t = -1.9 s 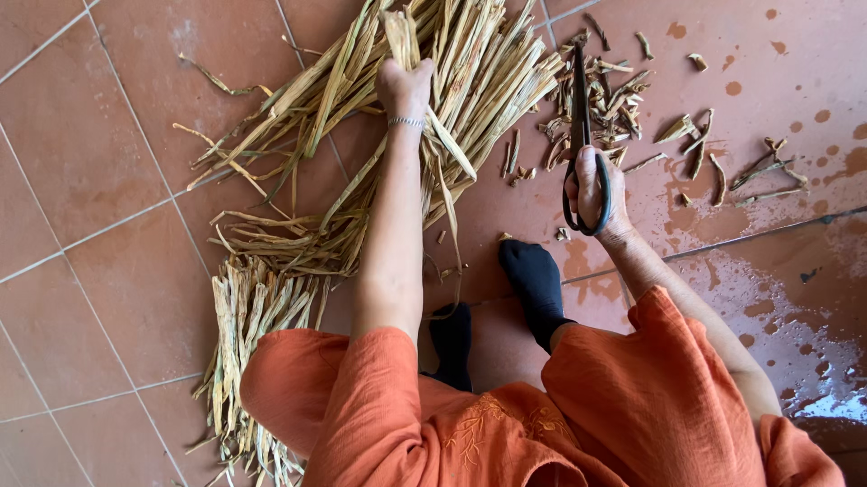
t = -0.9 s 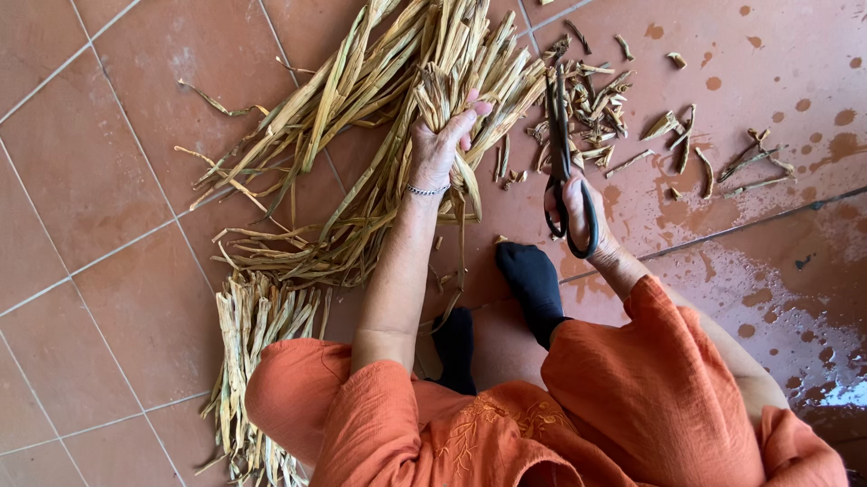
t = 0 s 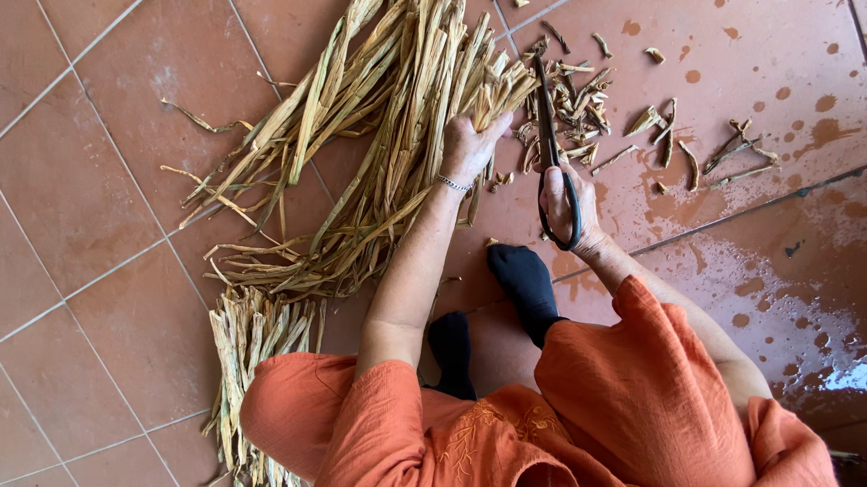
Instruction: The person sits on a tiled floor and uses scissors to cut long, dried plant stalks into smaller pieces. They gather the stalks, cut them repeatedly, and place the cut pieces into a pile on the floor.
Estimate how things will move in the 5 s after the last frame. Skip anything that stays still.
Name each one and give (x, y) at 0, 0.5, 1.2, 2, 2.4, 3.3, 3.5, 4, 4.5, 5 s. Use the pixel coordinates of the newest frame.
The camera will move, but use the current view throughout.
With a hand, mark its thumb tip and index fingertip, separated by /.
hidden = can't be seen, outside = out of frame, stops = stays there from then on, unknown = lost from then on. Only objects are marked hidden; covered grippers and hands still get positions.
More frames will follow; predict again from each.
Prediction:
large black scissors: (550, 153) (553, 152) (653, 114) (563, 153) (536, 157) (572, 145) (571, 150) (562, 126) (537, 132) (580, 101)
thick bunch of dried stalks: (477, 119) (478, 115) (474, 126) (480, 122) (459, 118) (440, 102) (449, 106) (464, 138) (462, 99) (386, 109)
left hand: (505, 117)/(507, 116) (511, 115)/(513, 106) (493, 131)/(493, 113) (505, 120)/(502, 110) (494, 111)/(499, 115) (462, 105)/(451, 103) (466, 108)/(455, 107) (484, 144)/(482, 136) (496, 84)/(502, 93) (412, 82)/(407, 87)
right hand: (552, 169)/(540, 170) (564, 165)/(536, 160) (677, 107)/(625, 118) (562, 169)/(559, 144) (534, 173)/(530, 153) (572, 153)/(558, 159) (571, 159)/(560, 170) (563, 139)/(558, 118) (527, 146)/(539, 124) (581, 104)/(559, 112)

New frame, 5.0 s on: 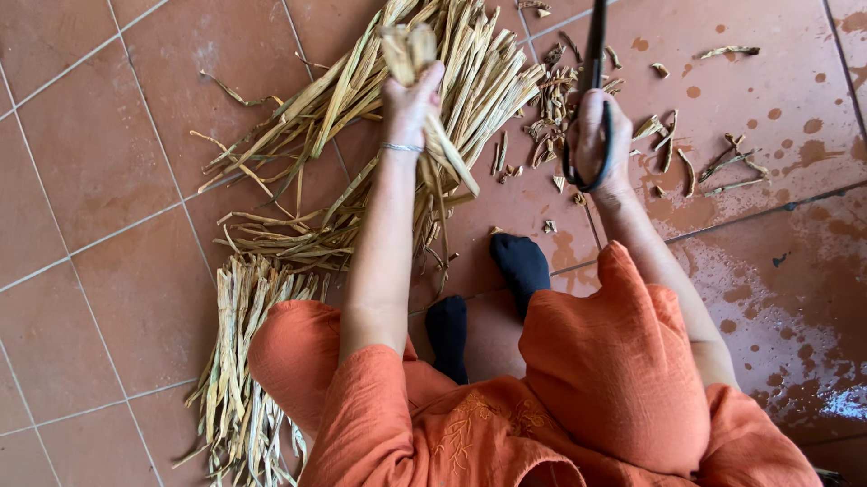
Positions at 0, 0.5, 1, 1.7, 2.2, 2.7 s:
large black scissors: (592, 88) (572, 135) (549, 116) (575, 112) (565, 145) (559, 179)
thick bunch of dried stalks: (415, 92) (436, 86) (452, 106) (458, 138) stops
left hand: (442, 69)/(436, 74) (451, 86)/(439, 89) (468, 103)/(464, 107) (484, 138)/(484, 122) (482, 144)/(478, 113) (488, 142)/(487, 117)
right hand: (592, 93)/(571, 104) (573, 140)/(558, 159) (548, 129)/(545, 112) (581, 118)/(555, 140) (556, 160)/(572, 150) (526, 137)/(526, 96)

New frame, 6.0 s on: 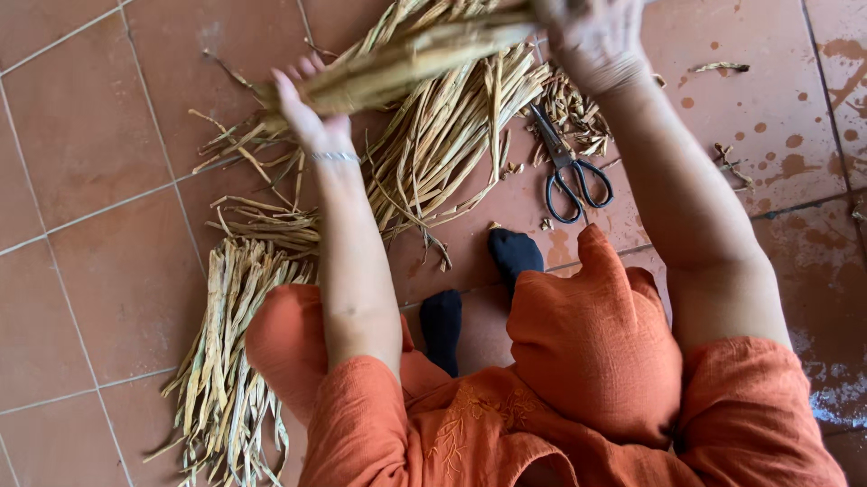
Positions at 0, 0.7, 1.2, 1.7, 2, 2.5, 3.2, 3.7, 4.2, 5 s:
large black scissors: (564, 162) (564, 162) (564, 162) (560, 160) (579, 177) (567, 155) (588, 149) (590, 145) (580, 130) (566, 134)
thick bunch of dried stalks: (413, 61) (482, 139) (485, 118) (488, 120) (486, 116) (493, 121) (496, 123) (499, 120) (494, 129) (485, 130)
left hand: (274, 77)/(290, 68) (498, 116)/(462, 61) (513, 120)/(513, 120) (506, 109)/(507, 129) (513, 114)/(505, 119) (520, 122)/(507, 116) (523, 122)/(507, 111) (521, 118)/(507, 88) (521, 129)/(513, 97) (502, 117)/(497, 133)
right hand: (549, 27)/(549, 26) (533, 110)/(530, 108) (606, 94)/(635, 30) (565, 196)/(582, 169) (577, 204)/(589, 180) (556, 197)/(581, 150) (574, 178)/(596, 142) (580, 174)/(596, 145) (569, 158)/(589, 126) (560, 159)/(566, 135)

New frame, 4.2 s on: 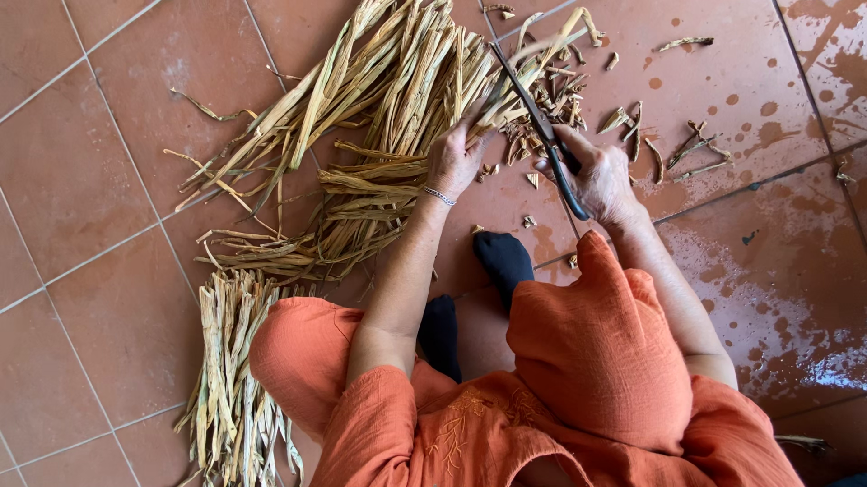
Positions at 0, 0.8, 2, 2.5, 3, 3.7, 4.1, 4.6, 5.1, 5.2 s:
large black scissors: (545, 133) (532, 137) (588, 86) (593, 135) (523, 148) (521, 137) (513, 125) (518, 147) (517, 128) (521, 129)
thick bunch of dried stalks: (463, 133) (454, 135) (417, 113) (406, 120) (408, 124) (404, 133) (407, 136) (409, 139) (416, 146) (416, 145)
left hand: (490, 130)/(479, 98) (468, 120)/(467, 135) (428, 103)/(435, 117) (412, 95)/(421, 108) (416, 100)/(430, 111) (390, 96)/(423, 106) (398, 108)/(422, 140) (397, 116)/(426, 133) (410, 123)/(443, 133) (408, 121)/(441, 132)
right hand: (538, 161)/(556, 125) (529, 162)/(534, 135) (616, 80)/(567, 98) (610, 151)/(573, 151) (539, 158)/(510, 163) (546, 131)/(500, 152) (544, 111)/(487, 139) (534, 146)/(512, 181) (525, 133)/(523, 161) (528, 135)/(526, 166)

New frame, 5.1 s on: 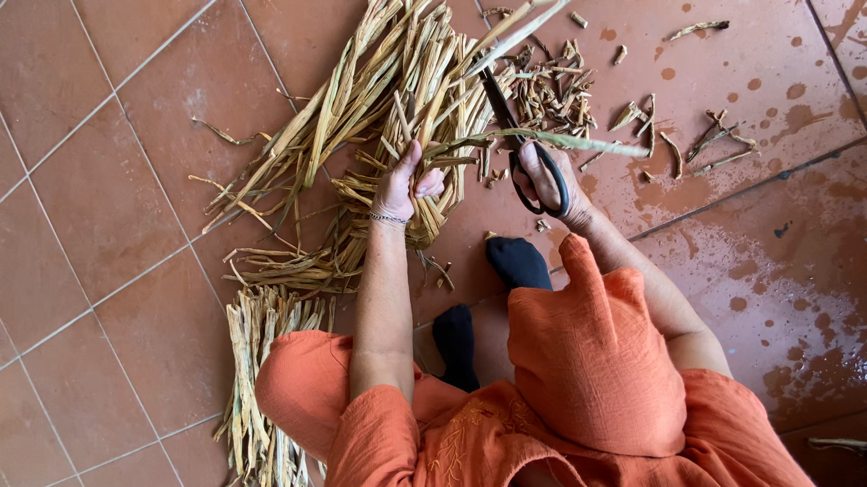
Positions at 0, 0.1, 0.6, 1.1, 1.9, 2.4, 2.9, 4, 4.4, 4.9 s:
large black scissors: (516, 142) (521, 143) (564, 121) (571, 124) (546, 167) (560, 176) (573, 172) (553, 168) (549, 175) (559, 165)
thick bunch of dried stalks: (417, 165) (417, 164) (412, 162) (393, 139) (277, 370) (234, 456) (249, 365) hidden hidden hidden
thin bunch of dried stalks: hidden hidden hidden hidden hidden hidden hidden (482, 136) (481, 133) (508, 142)
left hand: (410, 142)/(444, 150) (408, 141)/(441, 149) (404, 142)/(436, 147) (421, 127)/(420, 108) unknown
right hand: (525, 147)/(526, 174) (529, 148)/(530, 178) (584, 132)/(545, 143) (567, 128)/(556, 142) (548, 197)/(560, 168) (558, 210)/(573, 175) (568, 208)/(594, 169) (563, 187)/(544, 175) (554, 195)/(541, 175) (565, 177)/(547, 172)

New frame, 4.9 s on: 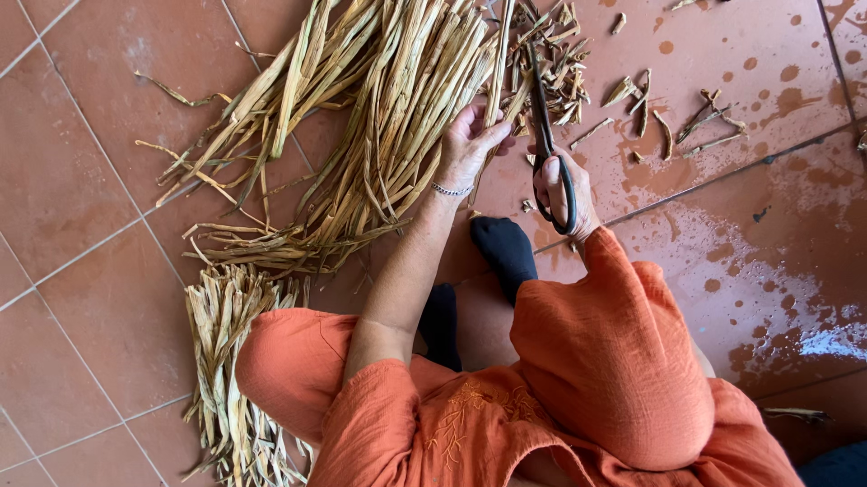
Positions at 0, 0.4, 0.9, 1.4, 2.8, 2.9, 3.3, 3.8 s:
large black scissors: (546, 142) (582, 122) (578, 116) (572, 129) (529, 135) (529, 139) (526, 142) (528, 136)
thin bunch of dried stalks: (493, 115) (501, 126) (512, 140) (445, 138) (475, 131) (476, 132) (474, 136) (473, 139)
left hand: (504, 125)/(500, 115) (507, 138)/(508, 129) (519, 146)/(520, 136) (456, 109)/(454, 110) (493, 120)/(493, 125) (496, 120)/(495, 125) (493, 127)/(493, 131) (493, 131)/(492, 134)
right hand: (552, 156)/(534, 149) (585, 136)/(568, 134) (577, 134)/(572, 115) (571, 141)/(554, 145) (523, 149)/(526, 141) (520, 152)/(525, 144) (517, 159)/(523, 159) (531, 143)/(522, 149)

